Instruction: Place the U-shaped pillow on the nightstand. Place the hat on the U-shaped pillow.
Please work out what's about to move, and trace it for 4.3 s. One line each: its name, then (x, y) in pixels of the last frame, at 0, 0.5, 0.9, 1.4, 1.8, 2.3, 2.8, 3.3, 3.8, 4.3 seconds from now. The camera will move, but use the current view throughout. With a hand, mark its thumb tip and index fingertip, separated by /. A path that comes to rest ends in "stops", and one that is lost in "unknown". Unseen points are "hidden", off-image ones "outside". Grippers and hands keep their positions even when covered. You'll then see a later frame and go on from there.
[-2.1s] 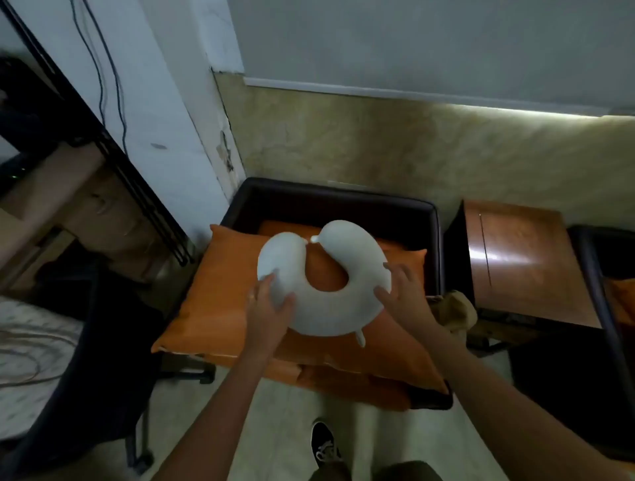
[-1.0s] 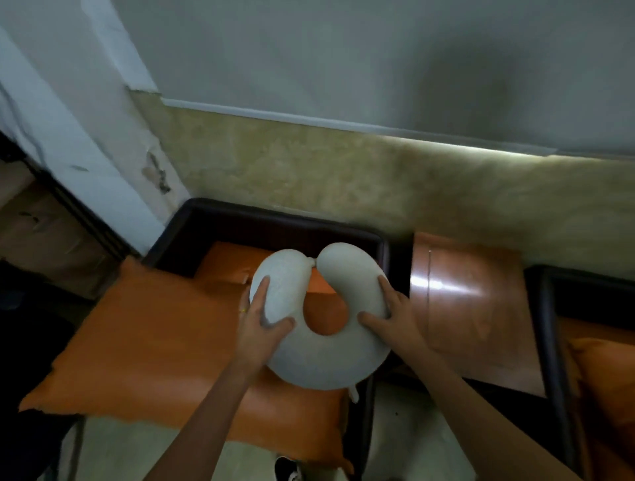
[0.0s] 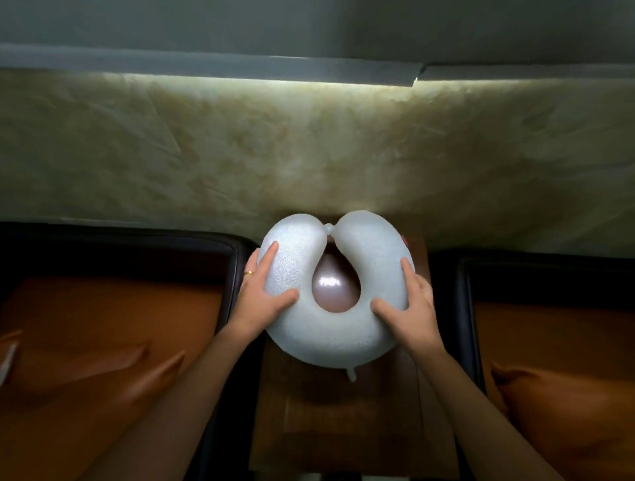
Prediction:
left hand: (297, 292)/(276, 243) (304, 285)/(277, 244) (294, 303)/(272, 262) (197, 468)/(212, 406) outside outside outside outside outside outside
right hand: (376, 300)/(405, 258) (369, 291)/(404, 258) (369, 302)/(404, 271) (296, 465)/(337, 404) outside outside outside outside outside outside

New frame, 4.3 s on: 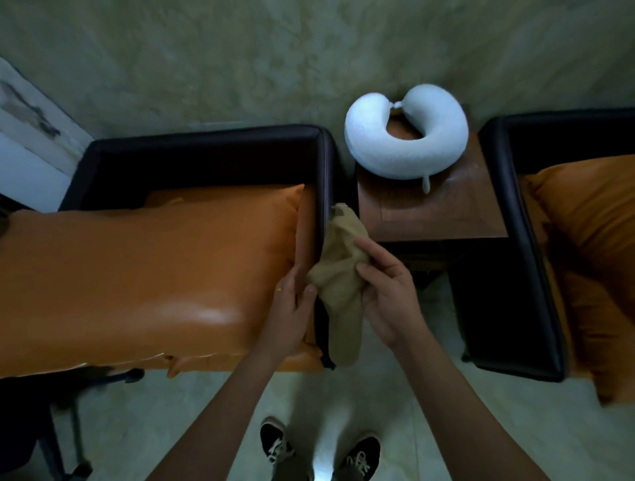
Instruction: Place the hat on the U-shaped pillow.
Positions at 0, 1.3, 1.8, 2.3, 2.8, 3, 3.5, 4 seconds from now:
khaki baseball cap: (340, 278) (440, 213) (453, 211) (446, 207) (437, 192) (418, 178) (415, 110) (404, 114)
left hand: (316, 280)/(310, 256) (432, 202)/(428, 174) (427, 160)/(421, 173) (423, 137)/(421, 150) (425, 138)/(426, 130) (402, 133)/(411, 124) (395, 66)/(399, 70) (388, 77)/(384, 77)
right hand: (358, 266)/(353, 242) (493, 183)/(486, 162) (524, 156)/(513, 158) (494, 166)/(515, 168) (473, 143)/(475, 147) (462, 141)/(459, 152) (445, 77)/(443, 70) (432, 77)/(431, 74)

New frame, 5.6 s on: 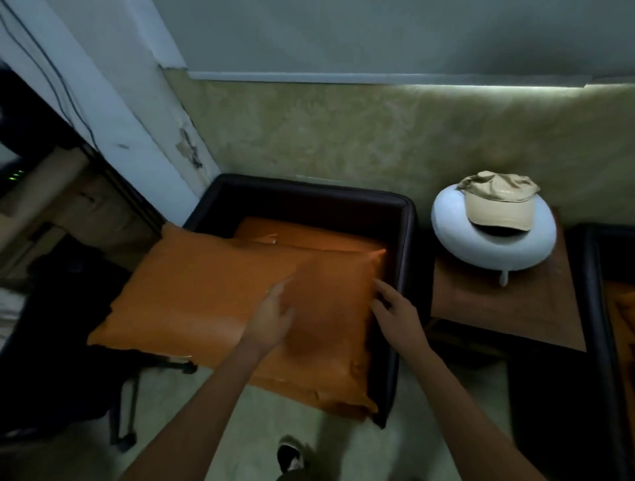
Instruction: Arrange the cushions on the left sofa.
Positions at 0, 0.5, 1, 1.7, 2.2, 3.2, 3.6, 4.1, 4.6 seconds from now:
large orange leather cushion: (248, 309) (248, 309) (269, 302) (270, 303) (268, 287) (286, 241) (292, 230) (303, 225) (306, 222)
left hand: (294, 304)/(295, 278) (150, 304)/(156, 280) (127, 331)/(115, 298) (124, 335)/(110, 303) (113, 287)/(103, 260) (178, 190)/(158, 172) (197, 176)/(181, 156) (225, 176)/(218, 165) (229, 161)/(223, 153)
right hand: (374, 298)/(376, 278) (301, 322)/(310, 307) (302, 382)/(347, 342) (328, 394)/(367, 360) (361, 349)/(382, 327) (351, 238)/(390, 225) (362, 221)/(385, 209) (357, 193)/(376, 195) (365, 180)/(374, 176)

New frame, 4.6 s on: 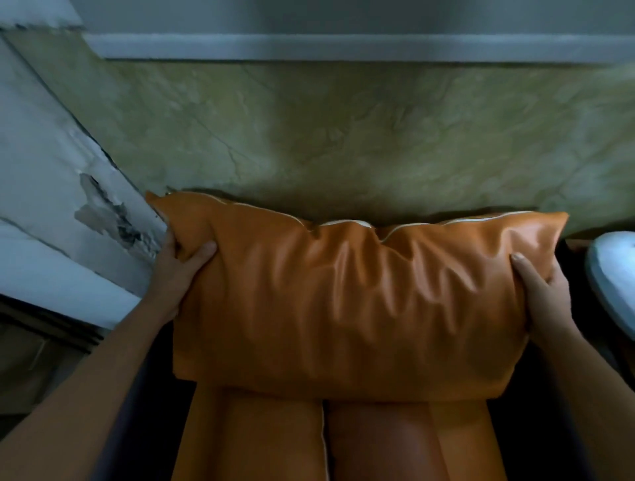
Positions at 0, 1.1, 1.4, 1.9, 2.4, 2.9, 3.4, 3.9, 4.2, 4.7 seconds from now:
large orange leather cushion: (352, 307) (349, 300) (348, 307) (343, 282) stops
small orange leather cushion: (270, 441) (270, 441) (270, 441) (270, 441) outside outside outside outside outside outside
left hand: (217, 241)/(193, 218) (261, 261)/(238, 230) (249, 302)/(227, 269) outside/(198, 454) outside/(202, 478) outside outside outside outside outside
right hand: (514, 254)/(521, 243) (444, 273)/(458, 245) (451, 312)/(465, 284) outside/(318, 432) outside/(303, 464) outside outside outside outside outside

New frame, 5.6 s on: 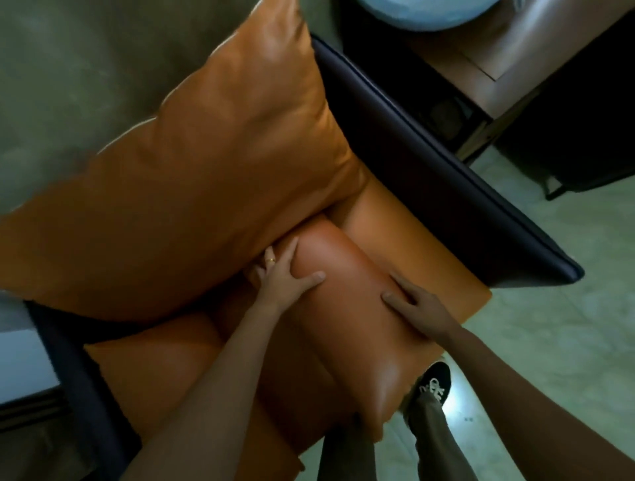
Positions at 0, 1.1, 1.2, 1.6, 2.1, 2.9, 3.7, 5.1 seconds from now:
small reddish-orange leather cushion: (352, 317) (370, 340) (372, 336) (373, 334) (423, 283) (426, 261) (424, 256) (425, 236)
left hand: (322, 273)/(293, 239) (358, 309)/(328, 262) (358, 299)/(331, 251) (366, 287)/(343, 234) (396, 225)/(390, 167) (409, 225)/(380, 172) (414, 206)/(375, 165) (370, 253)/(326, 223)
right hand: (384, 292)/(390, 270) (422, 336)/(428, 309) (432, 358)/(439, 326) (460, 378)/(489, 374) (524, 367)/(573, 358) (507, 316)/(579, 303) (499, 294)/(569, 295) (398, 285)/(443, 245)

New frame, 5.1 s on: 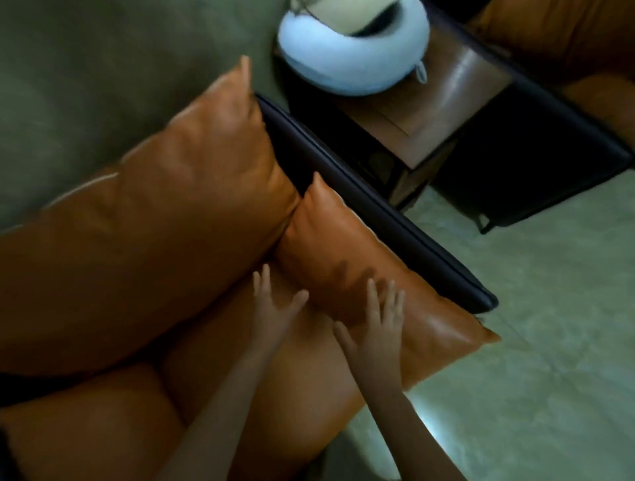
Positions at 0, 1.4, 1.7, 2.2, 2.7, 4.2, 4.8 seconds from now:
large orange leather cushion: (144, 243) (110, 230) (118, 236) (113, 232) (98, 229) outside outside
small orange leather cushion: (89, 426) (89, 426) (89, 426) (89, 426) (89, 426) outside outside
left hand: (307, 290)/(266, 262) outside outside outside (3, 263)/outside outside outside
right hand: (334, 320)/(372, 279) (200, 119)/(207, 95) (202, 142)/(210, 120) (199, 132)/(217, 114) (178, 156)/(182, 134) outside/(12, 457) outside

